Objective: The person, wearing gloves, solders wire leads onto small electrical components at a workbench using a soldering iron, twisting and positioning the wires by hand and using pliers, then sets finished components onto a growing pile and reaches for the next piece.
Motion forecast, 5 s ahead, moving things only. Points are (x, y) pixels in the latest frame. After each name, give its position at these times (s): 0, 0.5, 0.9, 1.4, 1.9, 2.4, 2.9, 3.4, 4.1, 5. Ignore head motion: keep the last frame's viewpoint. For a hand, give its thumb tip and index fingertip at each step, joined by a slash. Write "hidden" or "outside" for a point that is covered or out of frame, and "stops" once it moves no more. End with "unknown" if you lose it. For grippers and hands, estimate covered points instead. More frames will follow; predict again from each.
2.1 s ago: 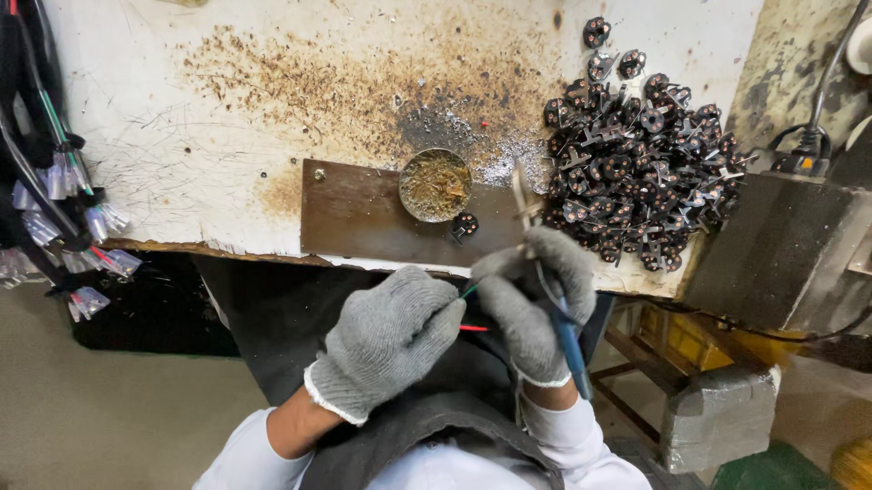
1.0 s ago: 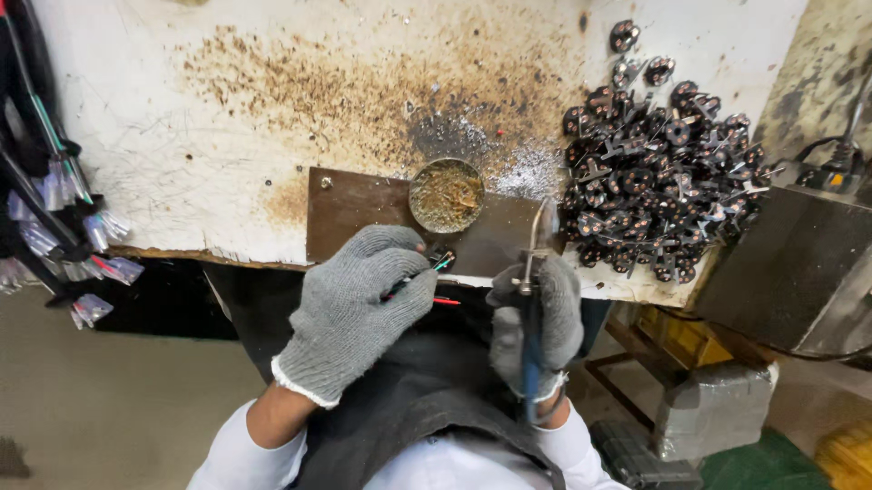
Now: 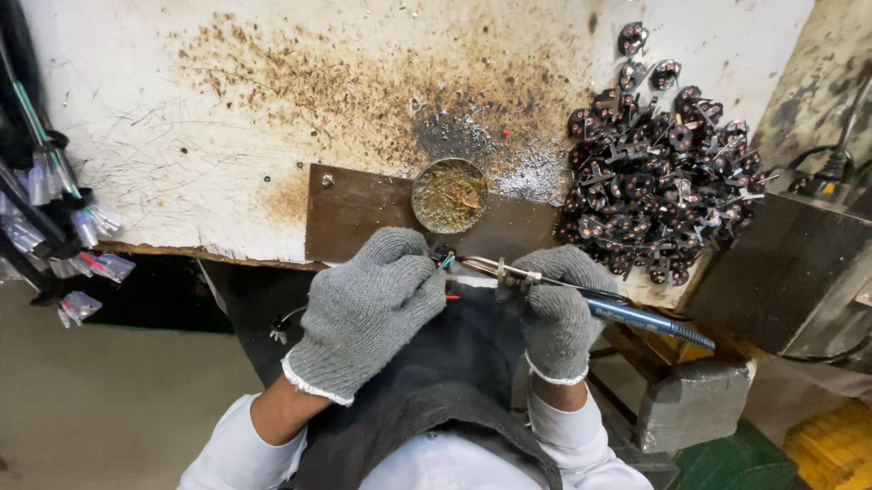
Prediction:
blue-handled soldering iron: (579, 297) (560, 328) (536, 350) (509, 351) (534, 338) (588, 308) (526, 303) (563, 298) (533, 325) (539, 295)
black cable with red and green leads: (436, 278) (435, 279) (432, 282) (430, 279) (426, 278) (426, 277) (399, 276) (420, 285) (428, 310) (455, 287)
small round black component: (443, 256) (443, 256) (443, 256) (443, 256) (443, 256) (443, 256) (443, 256) (443, 256) (437, 275) (458, 273)
left hand: (439, 284)/(429, 272) (440, 281)/(428, 268) (435, 289)/(426, 274) (436, 287)/(426, 269) (430, 284)/(418, 271) (431, 287)/(419, 274) (404, 278)/(386, 273) (420, 284)/(405, 281) (429, 341)/(427, 316) (454, 307)/(445, 293)
right hand: (539, 296)/(522, 285) (515, 311)/(517, 292) (492, 317)/(498, 302) (475, 340)/(485, 309) (483, 318)/(489, 293) (588, 331)/(608, 302) (511, 289)/(559, 250) (641, 318)/(607, 316) (477, 307)/(489, 302) (479, 285)/(531, 243)

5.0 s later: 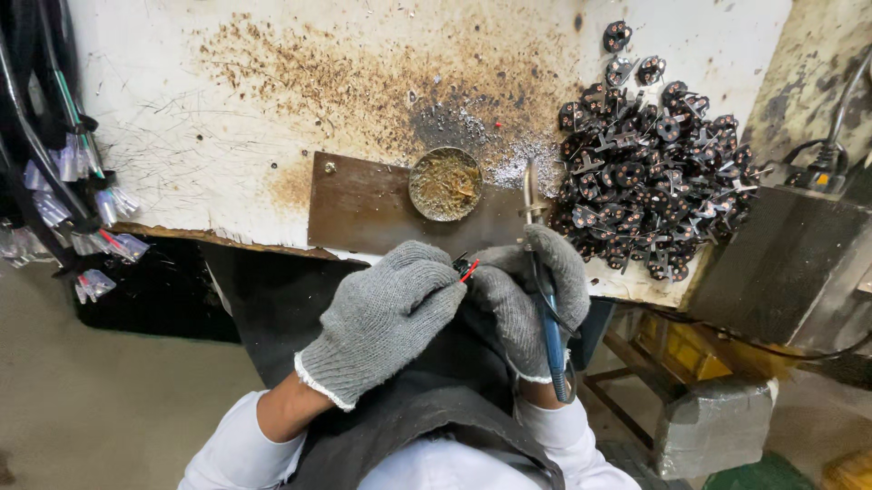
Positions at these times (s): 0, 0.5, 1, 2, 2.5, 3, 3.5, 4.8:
blue-handled soldering iron: (542, 289) (542, 290) (485, 294) (493, 296) (559, 319) (537, 339) (540, 336) (547, 335)
black cable with red and green leads: (458, 278) (428, 242) (427, 266) (421, 269) (428, 266) (430, 269) (427, 267) (435, 264)
small round black component: (462, 265) (455, 263) (449, 260) (444, 252) stops
left hand: (456, 295)/(448, 282) (449, 237)/(427, 239) (430, 271)/(422, 259) (437, 275)/(418, 263) (440, 273)/(415, 269) (444, 281)/(417, 274) (446, 277)/(413, 268) (444, 279)/(419, 273)
right hand: (483, 279)/(533, 236) (496, 273)/(556, 252) (433, 268)/(461, 257) (461, 259)/(474, 246) (517, 285)/(519, 272) (494, 328)/(503, 297) (494, 325)/(501, 295) (487, 301)/(496, 288)

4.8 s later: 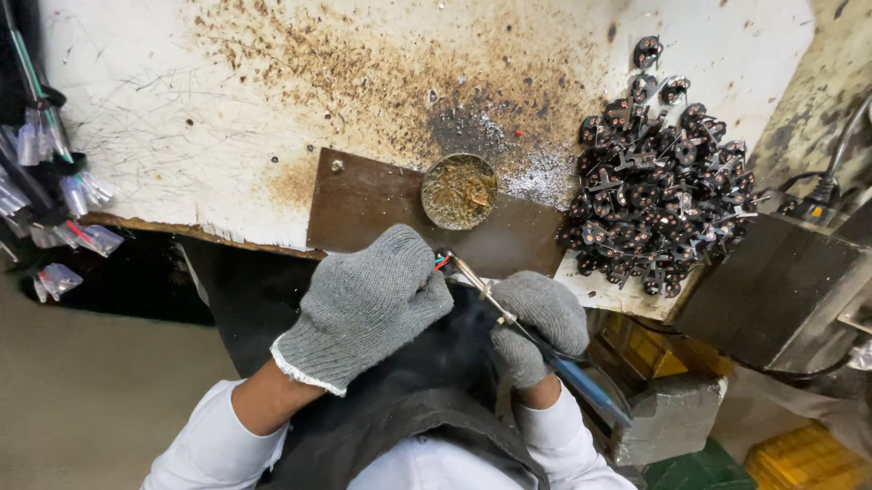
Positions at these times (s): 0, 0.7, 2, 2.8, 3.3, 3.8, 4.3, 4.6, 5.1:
blue-handled soldering iron: (540, 344) (582, 309) (545, 326) (559, 302) (563, 303) (508, 302) (491, 292) (488, 282) (481, 307)
black cable with red and green leads: (435, 269) (431, 272) (387, 259) (388, 257) (389, 259) (393, 259) (389, 251) (380, 245) (337, 315)
small round black component: (444, 260) (447, 257) (408, 241) (412, 239) (413, 238) (415, 237) (410, 230) (407, 223) (364, 249)
small round black component: hidden hidden (579, 290) (595, 249) (567, 271) (503, 280) (505, 257) (517, 270) (530, 317)
left hand: (443, 286)/(418, 279) (444, 275)/(420, 275) (407, 266)/(377, 266) (409, 263)/(380, 263) (409, 260)/(384, 257) (415, 260)/(388, 255) (407, 246)/(382, 246) (398, 232)/(377, 223) (325, 322)/(323, 306)
right hand: (481, 306)/(490, 293) (562, 267)/(583, 259) (542, 280)/(556, 267) (541, 252)/(570, 232) (536, 257)/(582, 249) (491, 256)/(508, 244) (497, 253)/(501, 233) (480, 256)/(479, 232) (475, 264)/(478, 260)

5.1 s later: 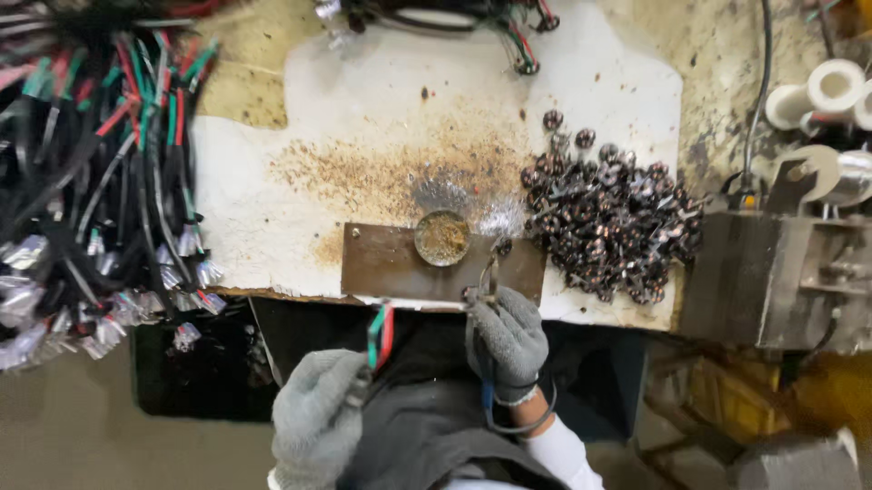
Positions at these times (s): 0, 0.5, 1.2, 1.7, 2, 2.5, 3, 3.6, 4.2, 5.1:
blue-handled soldering iron: (486, 340) (517, 326) (552, 323) (540, 340) (497, 352) (559, 364) (534, 353) (532, 351) (528, 340) (574, 328)
black cable with red and green leads: hidden hidden hidden (434, 316) (440, 327) (451, 346) (471, 348) (463, 367) (468, 345) (448, 299)
small round black component: (470, 294) (469, 271) stops
left hand: (362, 369)/(358, 352) (278, 84)/(255, 53) (120, 207)/(120, 215) (410, 352)/(415, 344) (449, 367)/(439, 333) (451, 356)/(451, 349) (461, 359)/(463, 357) (475, 388)/(461, 404) (463, 347)/(458, 337) (447, 292)/(441, 292)
right hand: (477, 306)/(474, 299) (497, 302)/(512, 274) (533, 294)/(531, 287) (499, 316)/(512, 298) (466, 363)/(472, 331) (529, 376)/(553, 337) (483, 357)/(517, 319) (481, 365)/(514, 316) (482, 343)/(515, 298) (522, 319)/(565, 296)

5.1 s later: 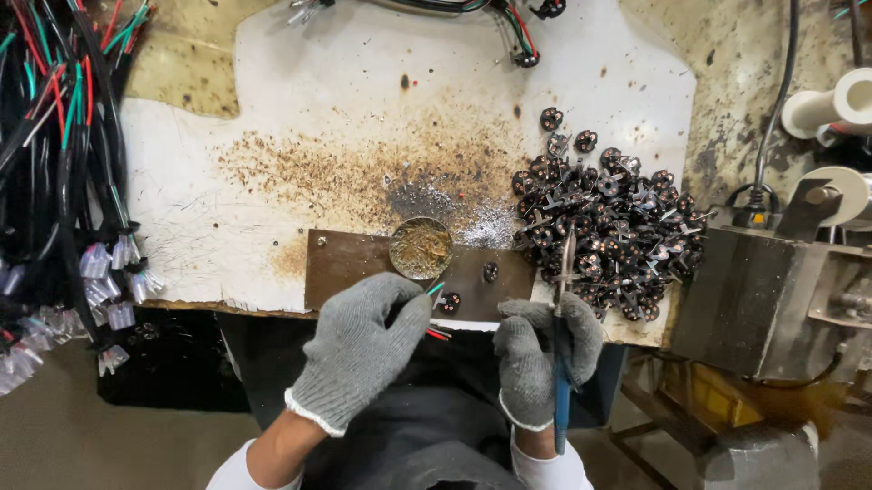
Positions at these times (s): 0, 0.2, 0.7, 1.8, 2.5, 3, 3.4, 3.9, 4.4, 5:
blue-handled soldering iron: (561, 340) (525, 346) (463, 351) (525, 387) (524, 390) (510, 388) (511, 389) (591, 374) (540, 346) (527, 332)
black cable with red and green leads: (426, 308) (417, 273) (406, 314) (423, 317) (422, 317) (426, 315) (423, 314) (426, 313) (425, 312) (381, 282)
small round black component: (450, 302) (450, 302) (426, 300) (428, 306) (428, 306) (428, 306) (428, 306) (428, 306) (429, 304) (388, 271)
left hand: (426, 301)/(419, 299) (417, 263)/(400, 270) (405, 309)/(401, 292) (431, 332)/(419, 320) (426, 329)/(414, 324) (428, 324)/(417, 317) (428, 330)/(415, 323) (428, 327)/(415, 323) (430, 326)/(414, 326) (388, 295)/(372, 291)
right hand: (507, 327)/(553, 305) (485, 319)/(510, 307) (436, 330)/(439, 320) (486, 368)/(486, 345) (484, 383)/(487, 354) (467, 365)/(472, 341) (478, 370)/(477, 346) (541, 340)/(563, 339) (517, 300)/(533, 278) (504, 298)/(529, 282)

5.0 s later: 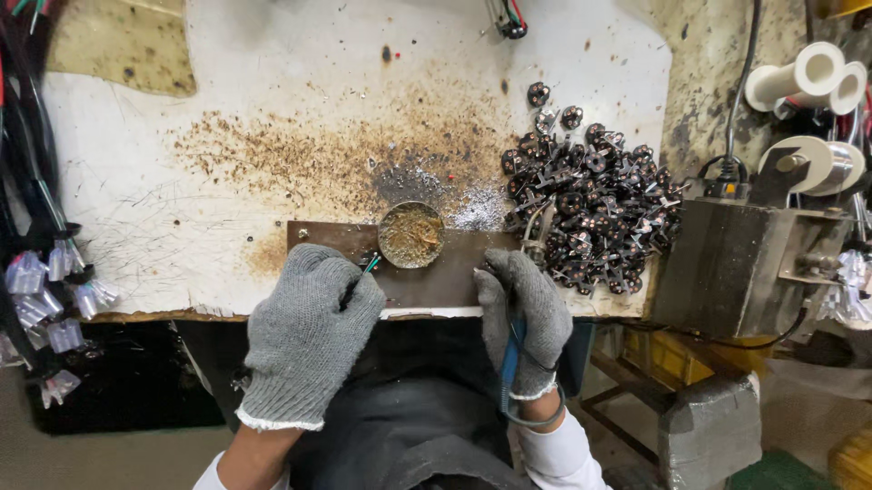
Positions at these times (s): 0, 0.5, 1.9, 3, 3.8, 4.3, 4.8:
blue-handled soldering iron: (516, 313) (580, 333) (496, 322) (453, 335) (459, 327) (458, 330) (528, 350)
black cable with red and green leads: (364, 274) (391, 311) (405, 292) (409, 300) (397, 311) (402, 306) (403, 307)
small round black component: (371, 261) (396, 299) (426, 291) (429, 297) (408, 299) stops
small round black component: (486, 264) (484, 236) stops
left hand: (372, 287)/(355, 284) (401, 320)/(383, 320) (416, 295)/(405, 293) (400, 307)/(395, 292) (406, 319)/(394, 310) stops
right hand: (490, 281)/(516, 264) (542, 315)/(556, 291) (468, 290)/(497, 265) (410, 312)/(431, 290) (421, 305)/(446, 296) (430, 301)/(436, 287) (483, 314)/(479, 312)

